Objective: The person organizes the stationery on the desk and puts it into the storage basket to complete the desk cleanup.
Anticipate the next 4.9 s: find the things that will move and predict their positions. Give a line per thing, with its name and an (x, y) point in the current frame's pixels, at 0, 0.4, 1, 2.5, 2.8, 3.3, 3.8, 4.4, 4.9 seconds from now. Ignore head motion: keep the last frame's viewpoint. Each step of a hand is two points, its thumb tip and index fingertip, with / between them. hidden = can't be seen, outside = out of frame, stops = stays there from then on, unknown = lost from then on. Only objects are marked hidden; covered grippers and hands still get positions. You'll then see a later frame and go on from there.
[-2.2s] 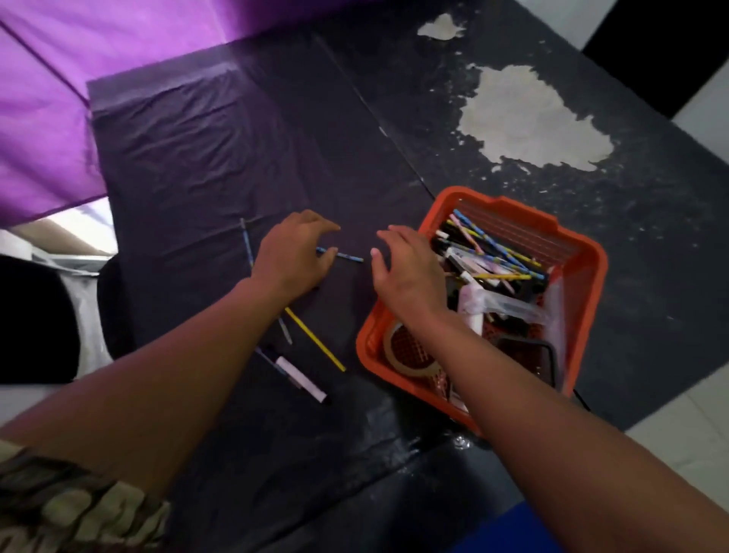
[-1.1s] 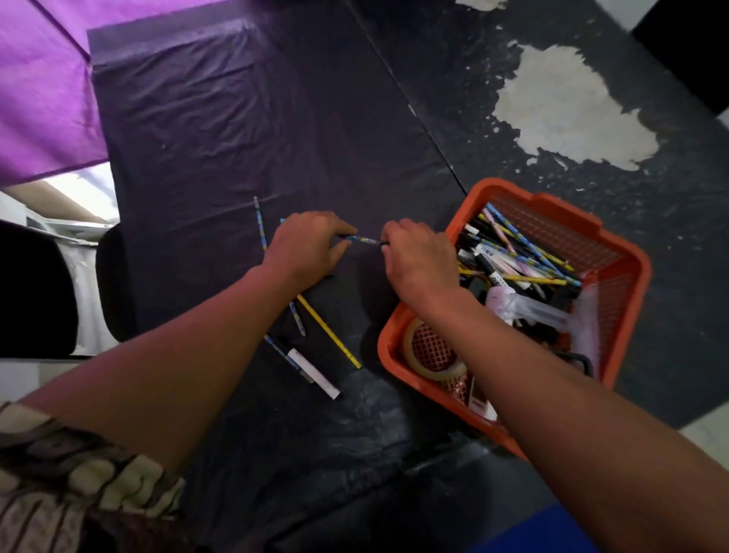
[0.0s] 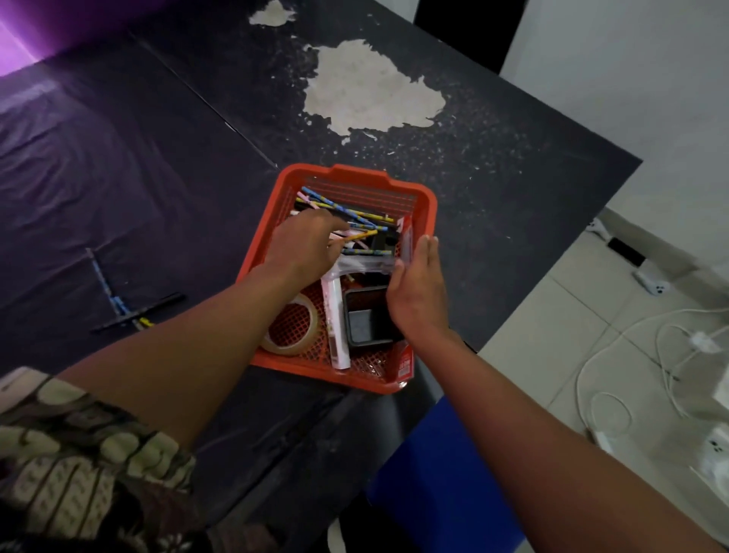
white marker with black cap: (203, 396) (203, 396) (197, 381) (362, 243) (364, 243) (358, 245) stops
blue patterned pencil: (96, 381) (96, 381) (96, 381) (96, 381) (96, 381) (96, 381) (96, 381) (81, 392) (201, 304)
left hand: (340, 241)/(347, 227) (238, 277)/(241, 261) (122, 409)/(130, 385) (342, 246)/(347, 227) (346, 243)/(352, 228) (227, 294)/(231, 276) (90, 406)/(97, 380) (102, 392)/(113, 376) (205, 307)/(212, 294)
right hand: (401, 258)/(429, 231) (288, 264)/(295, 244) (179, 406)/(185, 394) (391, 277)/(422, 255) (389, 278)/(416, 254) (277, 290)/(290, 269) (149, 404)/(156, 388) (152, 381)/(157, 374) (298, 293)/(310, 273)

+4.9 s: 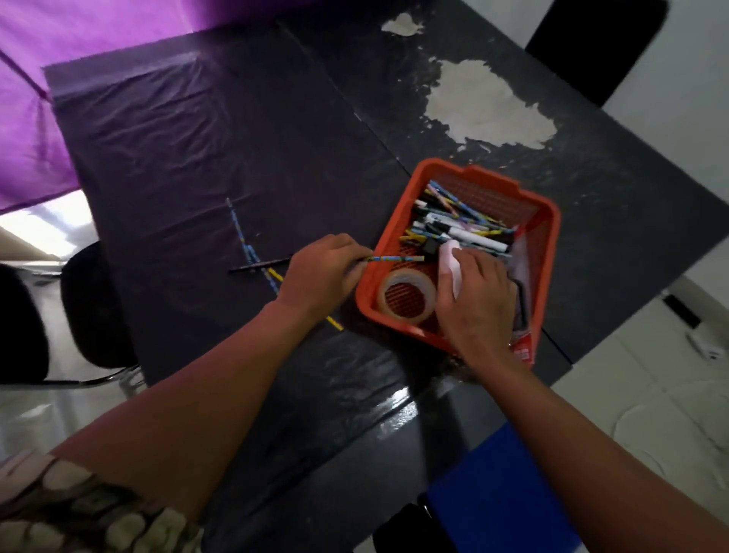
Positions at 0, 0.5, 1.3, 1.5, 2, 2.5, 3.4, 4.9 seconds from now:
blue patterned pencil: (378, 259) (492, 226) hidden hidden hidden hidden hidden hidden
yellow pencil: (305, 299) (305, 299) (305, 299) (305, 299) (296, 297) (311, 286) (494, 234) (495, 244)
black pen: (264, 265) (264, 265) (264, 265) (264, 265) (264, 265) (264, 265) (264, 265) (248, 262)
left hand: (363, 264)/(366, 255) (476, 232)/(478, 226) (321, 266)/(323, 249) (271, 301)/(276, 284) (273, 330)/(276, 304) (301, 286)/(308, 276) (482, 235)/(484, 227) (237, 279)/(238, 256)
right hand: (449, 268)/(457, 253) (509, 271)/(539, 258) (353, 284)/(356, 265) (305, 315)/(305, 300) (327, 325)/(329, 322) (342, 295)/(344, 283) (514, 274)/(540, 261) (290, 264)/(286, 258)

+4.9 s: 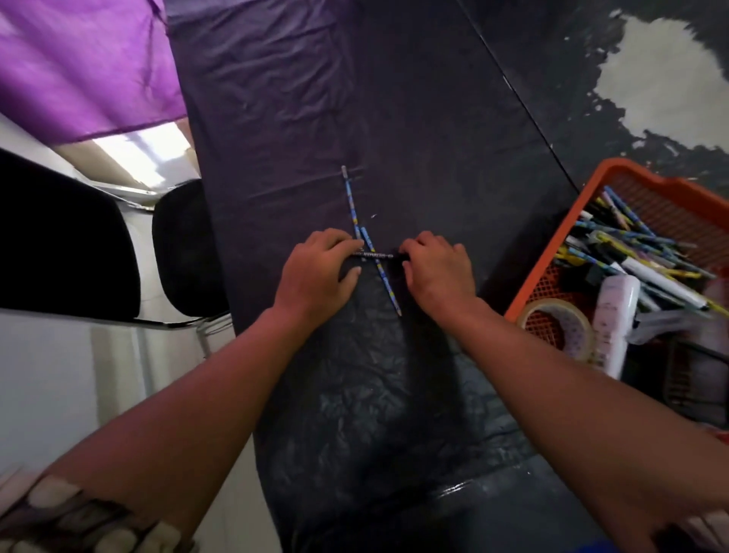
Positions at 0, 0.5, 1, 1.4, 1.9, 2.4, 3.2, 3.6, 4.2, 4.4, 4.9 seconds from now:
black pen: (370, 255) (487, 261) outside outside outside hidden hidden hidden hidden hidden hidden
blue patterned pencil: (380, 271) (380, 271) (380, 271) (380, 271) (380, 271) (380, 271) (390, 277) (502, 283) (703, 295) (690, 287) hidden
left hand: (354, 271)/(357, 244) (452, 262)/(457, 247) (688, 279)/(699, 264) (693, 265)/(701, 248) (594, 254)/(601, 234) (369, 272)/(376, 255) (371, 289)/(381, 254) (479, 279)/(481, 266) (686, 293)/(686, 279) (680, 285)/(683, 270) (607, 272)/(609, 251)
right hand: (410, 262)/(406, 253) (518, 277)/(524, 234) outside outside (647, 311)/(648, 287) (401, 303)/(405, 291) (424, 301)/(426, 295) (562, 328)/(595, 289) (670, 373)/outside (675, 372)/outside (643, 336)/(686, 304)

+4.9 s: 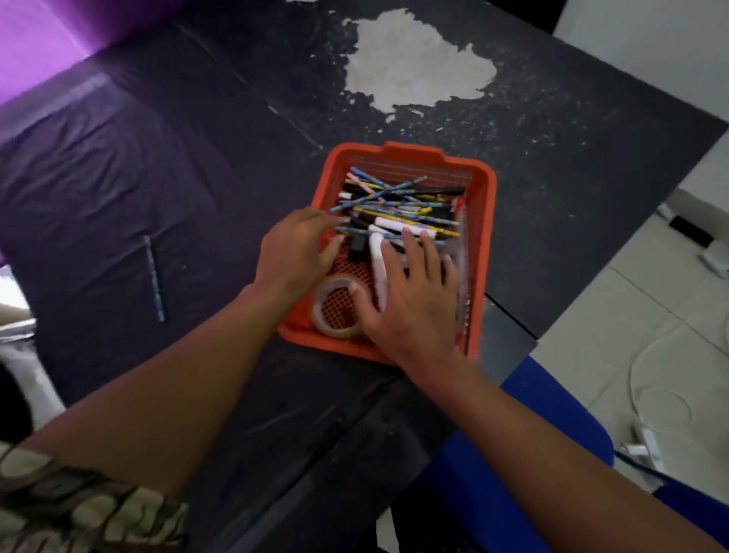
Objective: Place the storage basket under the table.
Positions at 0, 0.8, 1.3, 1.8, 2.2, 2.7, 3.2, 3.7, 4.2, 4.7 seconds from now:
orange plastic basket: (393, 255) (393, 255) (393, 255) (393, 255) (393, 255) (393, 255) (403, 263) (390, 284) (393, 284) (388, 296)
white marker with black cap: (406, 229) (406, 229) (406, 229) (406, 229) (406, 229) (406, 229) (408, 229) (412, 252) (412, 253) (410, 265)
blue patterned pencil: (155, 278) (155, 278) (142, 295) (253, 265) (386, 209) hidden hidden hidden hidden hidden
left hand: (337, 240)/(339, 222) (112, 336)/(113, 320) (132, 329)/(124, 296) (222, 277)/(231, 261) (362, 216)/(368, 202) (386, 226)/(383, 210) (318, 244)/(314, 230) (315, 251)/(315, 227) (302, 307)/(255, 283) (284, 339)/(260, 336)
right hand: (358, 282)/(390, 242) (142, 316)/(167, 307) (175, 306)/(184, 299) (284, 274)/(295, 245) (409, 283)/(447, 244) (413, 268)/(448, 234) (469, 242)/(486, 201) (469, 276)/(488, 249) (429, 210)/(441, 166) (439, 195)/(430, 166)

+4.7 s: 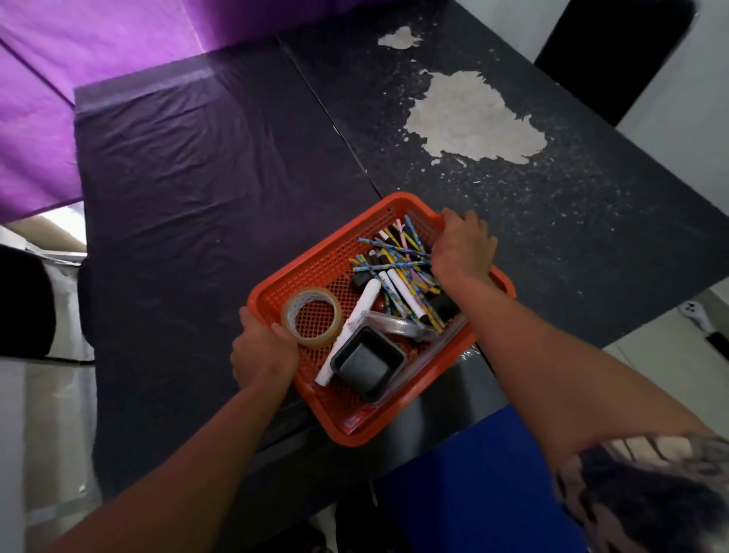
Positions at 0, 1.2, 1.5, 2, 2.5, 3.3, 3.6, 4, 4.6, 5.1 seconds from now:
orange plastic basket: (378, 315) outside outside outside hidden outside outside outside outside outside
white marker with black cap: (407, 293) outside outside outside hidden outside outside outside outside outside
left hand: (273, 323)/(255, 316) outside unknown
right hand: (447, 237)/(447, 210) outside outside unknown

